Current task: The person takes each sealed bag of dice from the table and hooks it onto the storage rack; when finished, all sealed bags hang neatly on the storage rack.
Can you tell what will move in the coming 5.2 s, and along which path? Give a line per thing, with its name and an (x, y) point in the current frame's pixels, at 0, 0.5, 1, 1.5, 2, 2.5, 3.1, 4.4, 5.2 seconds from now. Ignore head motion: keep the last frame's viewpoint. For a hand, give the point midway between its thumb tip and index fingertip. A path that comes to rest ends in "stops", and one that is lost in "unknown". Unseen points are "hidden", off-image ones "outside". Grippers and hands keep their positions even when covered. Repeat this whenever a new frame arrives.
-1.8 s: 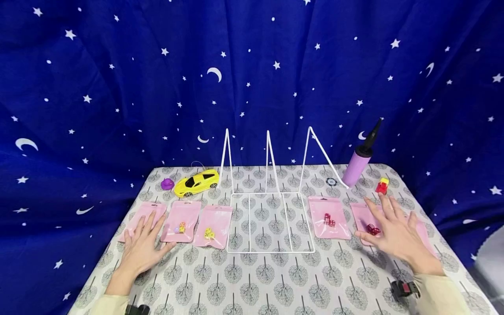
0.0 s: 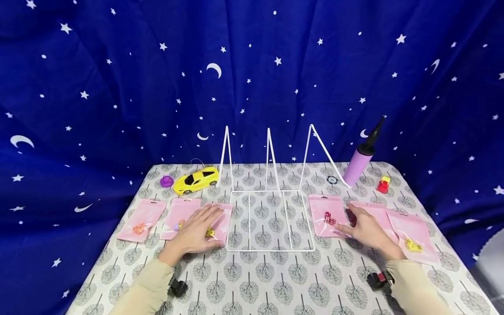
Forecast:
pink bag of red dice: (328, 216) (329, 216) (326, 214) (326, 214) (327, 213) (333, 214) (338, 221) (362, 219) (355, 218)
right hand: (350, 214) (345, 214) (342, 213) (345, 212) (346, 209) (353, 209) (365, 220) (393, 223) (387, 222)

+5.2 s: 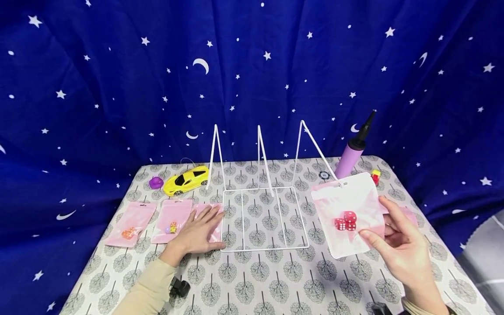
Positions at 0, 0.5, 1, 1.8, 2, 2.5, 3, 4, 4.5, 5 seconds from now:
pink bag of red dice: (349, 215) (341, 212) (316, 173) (304, 148) stops
pink bag of red dice: (363, 219) (363, 219) (363, 219) (363, 219) (363, 219) (363, 219) (363, 219) (363, 219) (355, 220) (352, 218)
right hand: (380, 218) (371, 214) (341, 177) (325, 158) (328, 166) (347, 185) (364, 198) (377, 210) stops

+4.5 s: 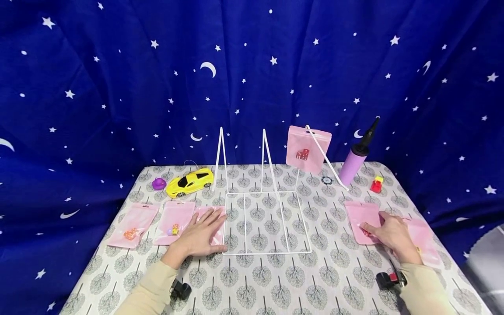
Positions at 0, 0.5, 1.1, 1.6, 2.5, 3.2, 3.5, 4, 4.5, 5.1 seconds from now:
pink bag of red dice: (366, 222) (364, 221) (361, 219) (354, 213) (361, 226) (347, 215) (338, 203) (321, 178) (311, 158) (311, 156)
right hand: (380, 218) (380, 215) (378, 211) (373, 207) (386, 221) (372, 209) (360, 197) (341, 172) (330, 154) (331, 155)

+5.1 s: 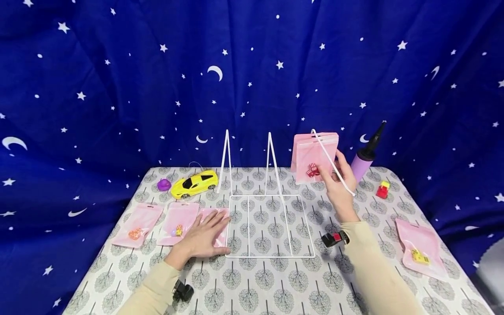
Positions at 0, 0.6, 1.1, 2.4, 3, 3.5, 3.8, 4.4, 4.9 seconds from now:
pink bag of yellow dice: (421, 249) (421, 249) (421, 249) (418, 247) (415, 247) (414, 247) (415, 246) (408, 241) (385, 232)
right hand: (336, 159) (357, 180) (387, 197) (435, 242) (433, 241) (435, 239) (436, 238) (429, 233) (405, 226)

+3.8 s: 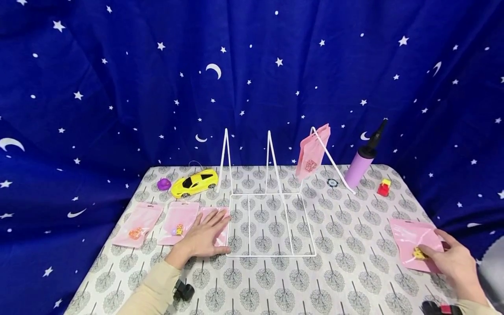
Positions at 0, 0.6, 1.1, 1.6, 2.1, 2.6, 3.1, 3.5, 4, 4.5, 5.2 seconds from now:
pink bag of yellow dice: (417, 245) (410, 240) (387, 231) (347, 233) (311, 238) (297, 240) (294, 233) (295, 228) (294, 227) (285, 222) (276, 190)
right hand: (437, 237) (431, 231) (407, 224) (367, 226) (333, 230) (321, 233) (322, 226) (323, 222) (321, 220) (311, 216) (297, 186)

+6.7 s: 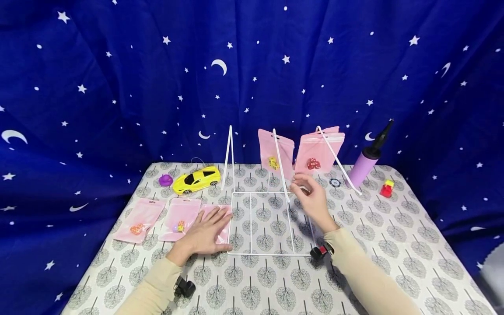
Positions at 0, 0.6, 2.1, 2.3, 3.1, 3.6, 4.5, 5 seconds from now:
pink bag of yellow dice: (217, 225) (217, 225) (217, 225) (217, 225) (215, 226) (214, 225) (225, 225) (253, 245)
right hand: (301, 182) (316, 223) (318, 235) (318, 235) unknown

